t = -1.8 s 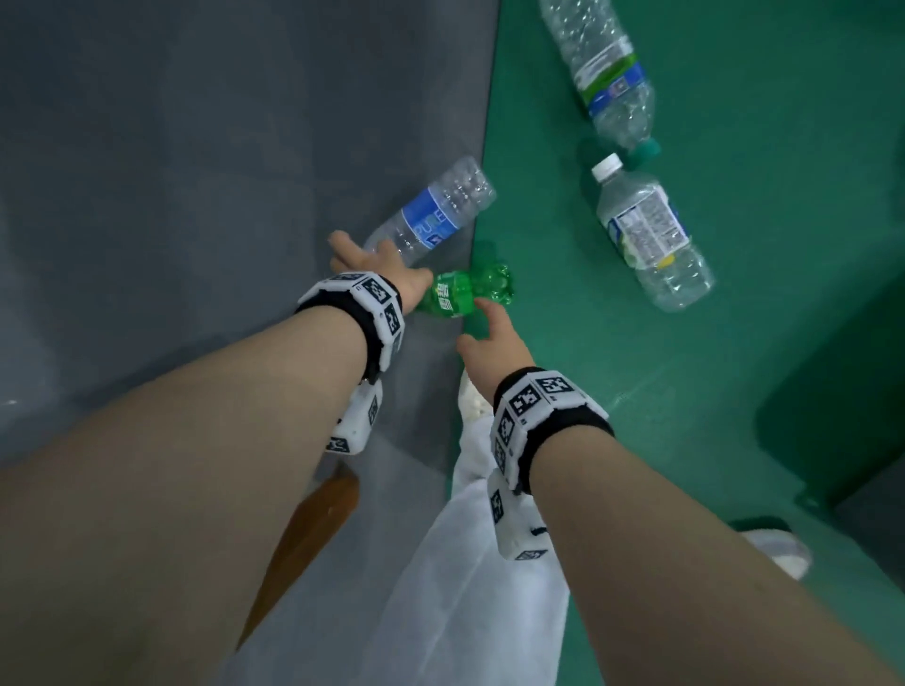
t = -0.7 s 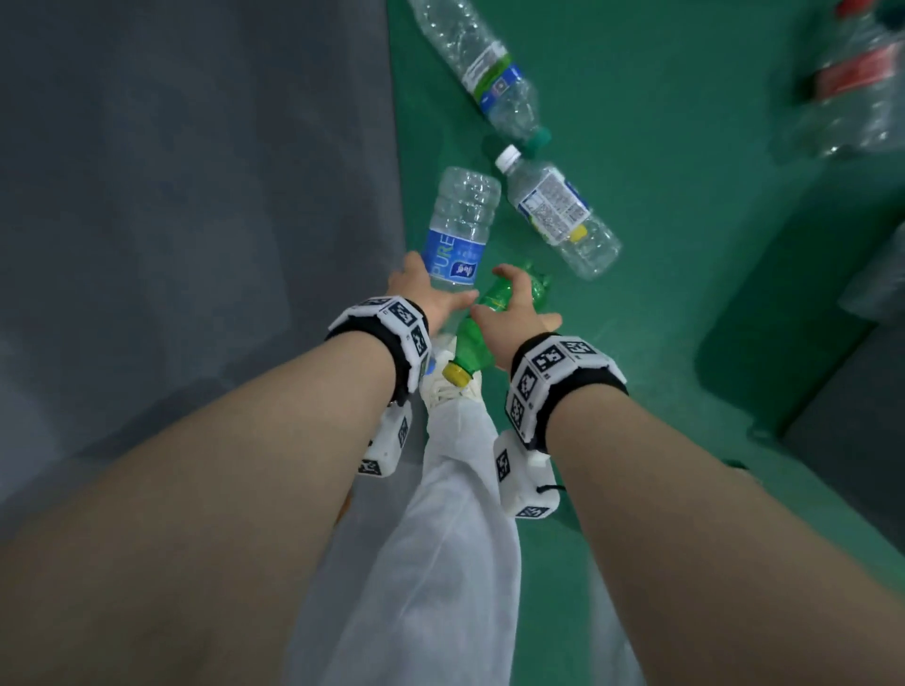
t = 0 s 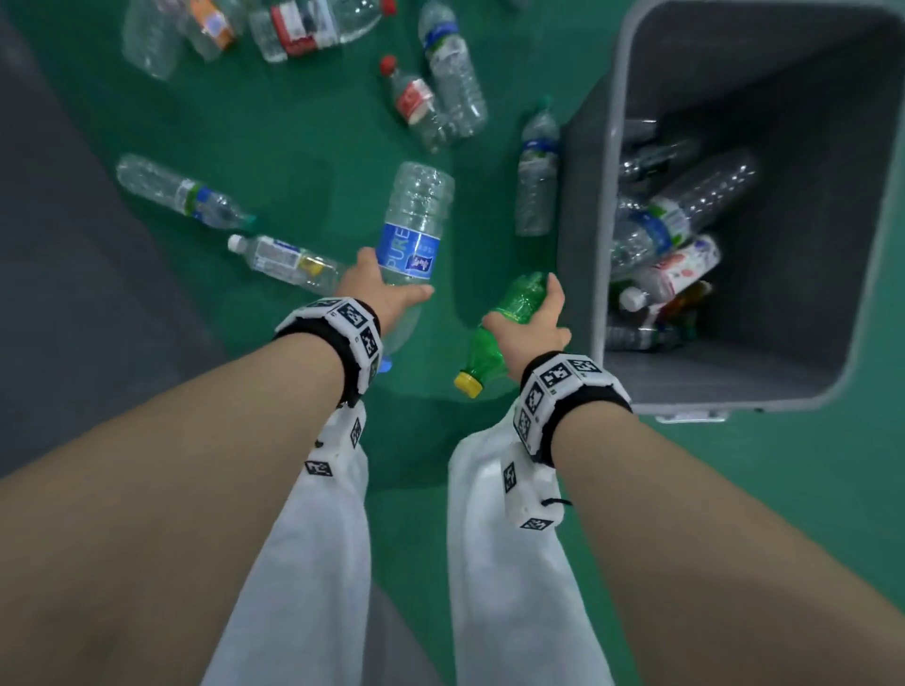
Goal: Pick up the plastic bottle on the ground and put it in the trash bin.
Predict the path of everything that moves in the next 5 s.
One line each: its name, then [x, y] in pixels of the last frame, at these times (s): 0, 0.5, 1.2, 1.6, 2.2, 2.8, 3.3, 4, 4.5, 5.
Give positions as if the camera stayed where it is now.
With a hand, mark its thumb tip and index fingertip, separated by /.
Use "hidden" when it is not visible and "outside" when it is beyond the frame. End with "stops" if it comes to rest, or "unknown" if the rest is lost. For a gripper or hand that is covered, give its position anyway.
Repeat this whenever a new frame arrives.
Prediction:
clear bottle with blue PURE label: [410, 248] [764, 247] [775, 298] [710, 306] [670, 305] [685, 282] stops
small green soda bottle with yellow cap: [503, 330] [751, 350] [789, 346] [744, 327] [713, 318] [705, 334] stops
small clear cola bottle with red label and cap: [416, 103] [416, 103] [416, 103] [416, 103] [416, 103] [416, 103] [416, 103] [416, 103] [441, 89] [423, 102]
clear water bottle with green cap and blue-green label: [452, 66] [452, 66] [452, 66] [452, 66] [452, 66] [452, 66] [452, 66] [452, 66] [477, 50] [470, 82]
left hand: [437, 284]/[399, 264] [778, 297]/[722, 261] [781, 332]/[738, 295] [706, 330]/[680, 296] [665, 332]/[643, 296] [774, 327]/[761, 323] [722, 281]/[691, 285] [453, 102]/[434, 128] [459, 84]/[416, 102] [446, 105]/[412, 95]
right hand: [496, 310]/[559, 272] [763, 333]/[815, 318] [809, 331]/[851, 342] [750, 319]/[796, 325] [727, 305]/[752, 319] [815, 331]/[807, 322] [751, 281]/[729, 270] [526, 80]/[519, 83] [472, 86]/[508, 82] [457, 94]/[485, 105]

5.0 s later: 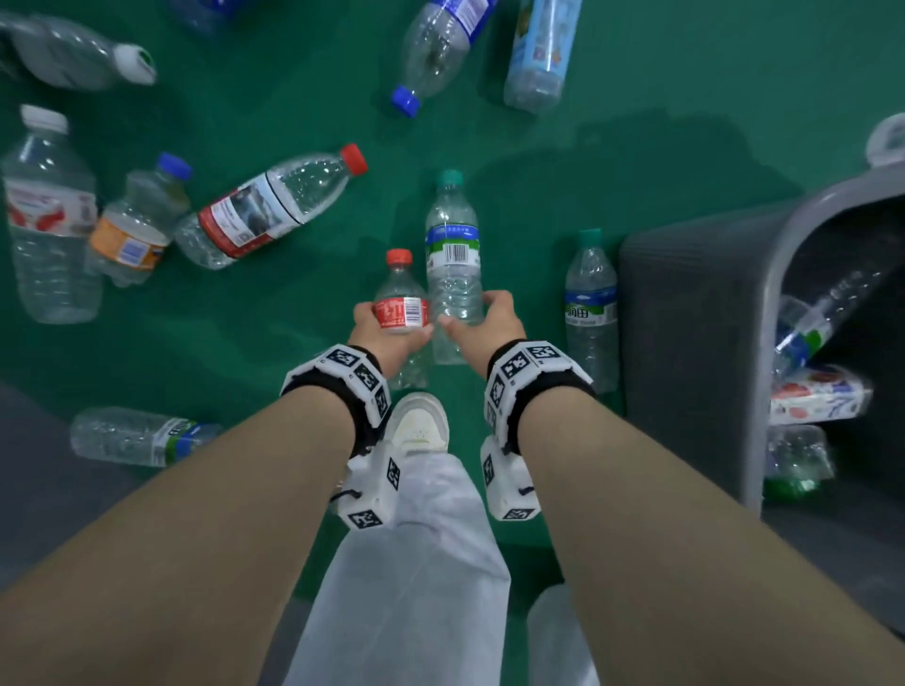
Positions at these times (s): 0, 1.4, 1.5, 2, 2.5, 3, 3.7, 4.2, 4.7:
small clear cola bottle with red label and cap: [402, 314] outside [875, 451] [763, 404] [761, 433] [751, 428] stops
clear water bottle with green cap and blue-green label: [454, 262] outside [872, 518] [771, 479] [783, 482] [754, 489] stops
clear water bottle with green cap and blue-green label: [591, 308] [591, 308] [591, 308] [591, 308] [591, 308] [591, 308] [591, 308] [595, 301] [590, 285]
left hand: [435, 333]/[386, 308] outside outside/[904, 444] [799, 465]/[782, 390] [833, 461]/[784, 424] [832, 488]/[797, 484] [566, 353]/[552, 364] [535, 239]/[531, 246] [557, 115]/[489, 114]
right hand: [446, 319]/[482, 303] outside outside/[876, 567] [795, 502]/[780, 528] [819, 534]/[796, 524] [865, 499]/[822, 477] [667, 429]/[646, 399] [594, 331]/[633, 315] [604, 293]/[599, 306]

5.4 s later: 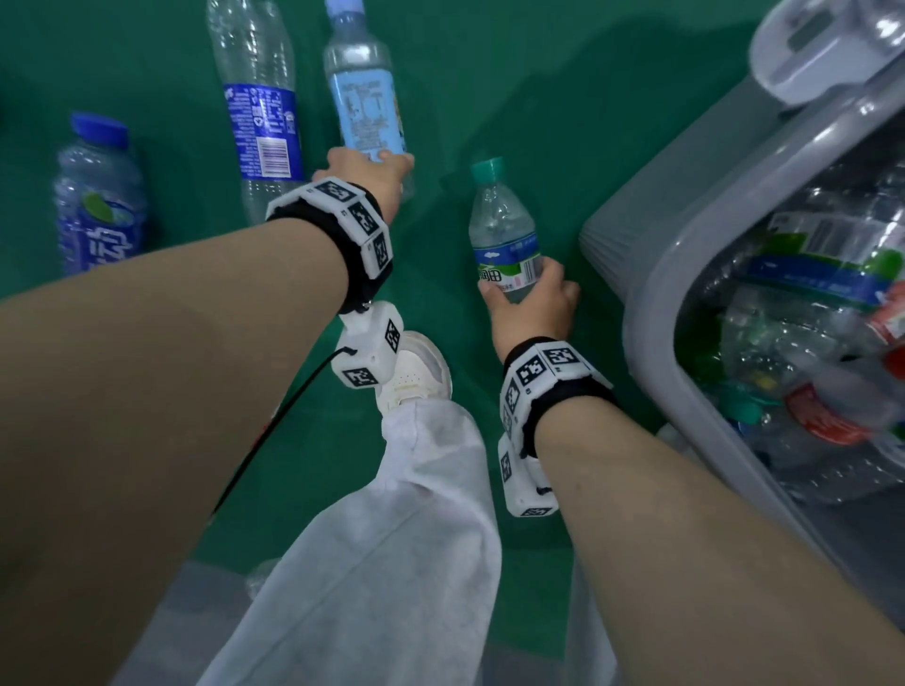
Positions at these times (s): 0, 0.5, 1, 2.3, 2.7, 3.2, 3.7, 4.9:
clear water bottle with green cap and blue-green label: [506, 255] [481, 305] [758, 550] outside outside outside stops
bottle with light blue label and pale blue cap: [366, 102] [344, 207] [509, 364] outside outside outside stops
left hand: [407, 147]/[358, 168] [387, 277]/[338, 272] [597, 516]/[478, 449] outside outside outside [354, 483]/[377, 463] [286, 413]/[239, 393]
right hand: [492, 283]/[535, 263] [450, 332]/[512, 305] [658, 525]/[688, 448] outside outside outside [493, 455]/[470, 441] [221, 181]/[301, 156]

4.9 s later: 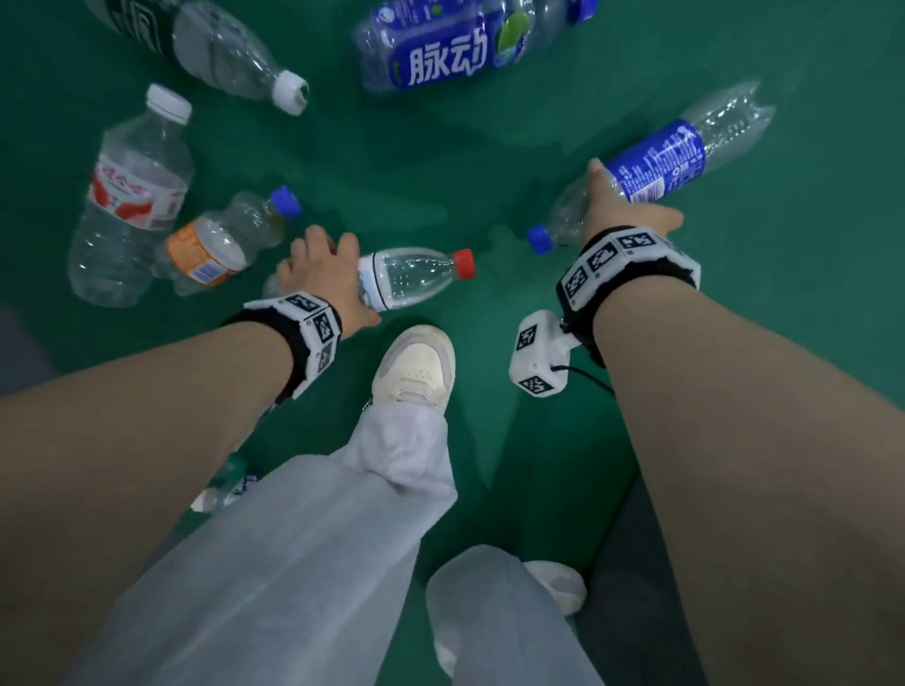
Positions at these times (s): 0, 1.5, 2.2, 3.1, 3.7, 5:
clear water bottle with red cap and red-white label: [371, 280] outside outside [871, 634] stops
clear Pepsi bottle with dark blue label and cap: [655, 164] outside outside [837, 650] stops
left hand: [377, 321]/[348, 256] outside outside [836, 665]/[825, 657] outside outside
right hand: [604, 159]/[644, 210] outside outside outside/[850, 676] outside outside

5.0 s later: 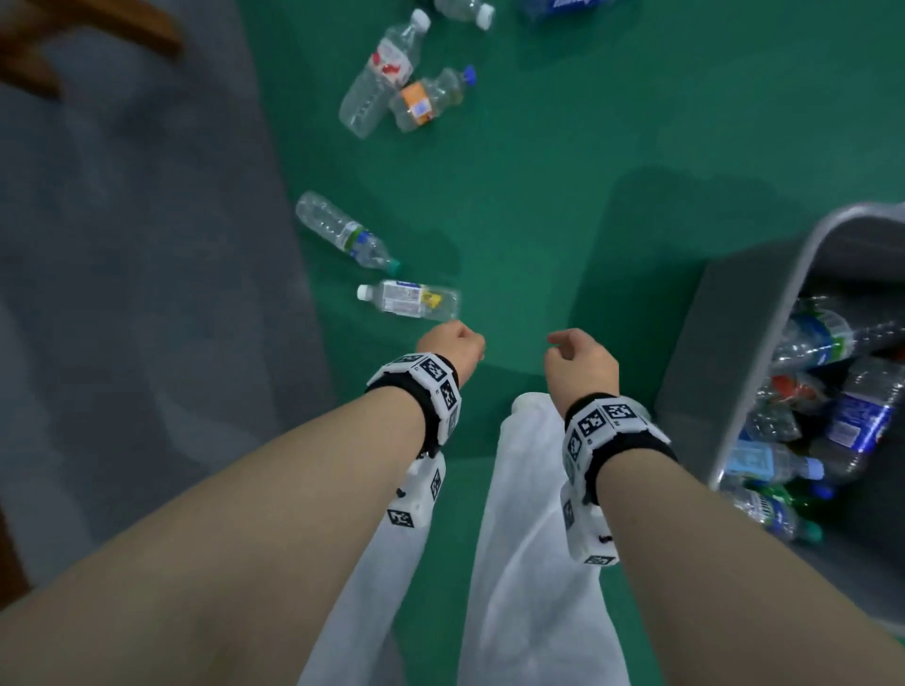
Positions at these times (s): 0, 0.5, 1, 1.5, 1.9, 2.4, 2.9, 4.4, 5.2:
clear bottle with white cap and white-yellow label: [409, 298] [409, 298] [409, 298] [408, 295] [350, 324] [296, 351] [448, 401] [840, 394] [843, 382]
crinkled clear bottle with green cap and blue-green label: [346, 233] [346, 233] [346, 233] [342, 228] [338, 240] [358, 297] [516, 378] [877, 439] [888, 438]
left hand: [476, 343]/[481, 350] [330, 374]/[329, 376] [373, 305]/[378, 321] [406, 276]/[396, 318] [347, 301]/[336, 330] [303, 332]/[272, 338] [483, 398]/[451, 382] [875, 424]/[815, 356] [865, 379]/[841, 370]
right hand: [556, 349]/[545, 335] [397, 300]/[394, 293] [343, 247]/[341, 245] [348, 258]/[350, 207] [346, 273]/[345, 219] [343, 342]/[379, 280] [492, 416]/[550, 371] [857, 426]/[856, 445] [882, 442]/[891, 451]

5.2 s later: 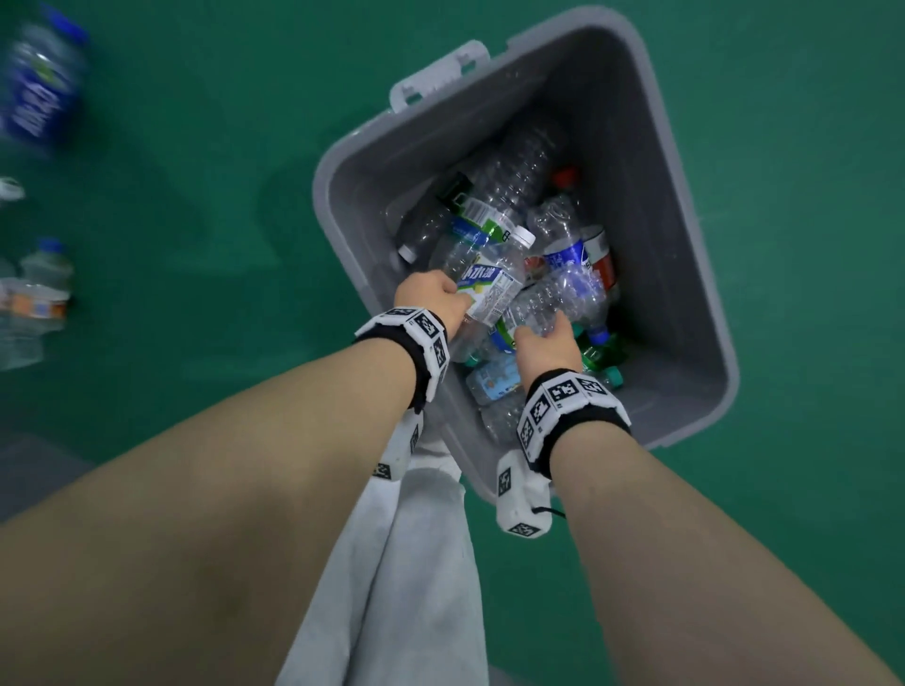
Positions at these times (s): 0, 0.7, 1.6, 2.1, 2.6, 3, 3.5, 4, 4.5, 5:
wide clear bottle with lavender cap and colorful label: hidden hidden outside outside outside outside outside outside outside [376, 75]
blue Mizone drink bottle: [41, 82] [41, 82] [41, 82] [41, 82] [41, 82] [34, 81] [29, 63] [18, 20] [163, 39] [418, 180]
left hand: [464, 292]/[458, 288] [257, 286]/[269, 289] outside outside outside outside outside outside outside/[81, 14] [398, 88]/[369, 93]
right hand: [525, 327]/[560, 309] [326, 297]/[338, 281] outside outside outside/[54, 84] outside/[78, 78] outside/[53, 51] outside/[65, 1] [116, 8]/[217, 32] [398, 133]/[453, 172]

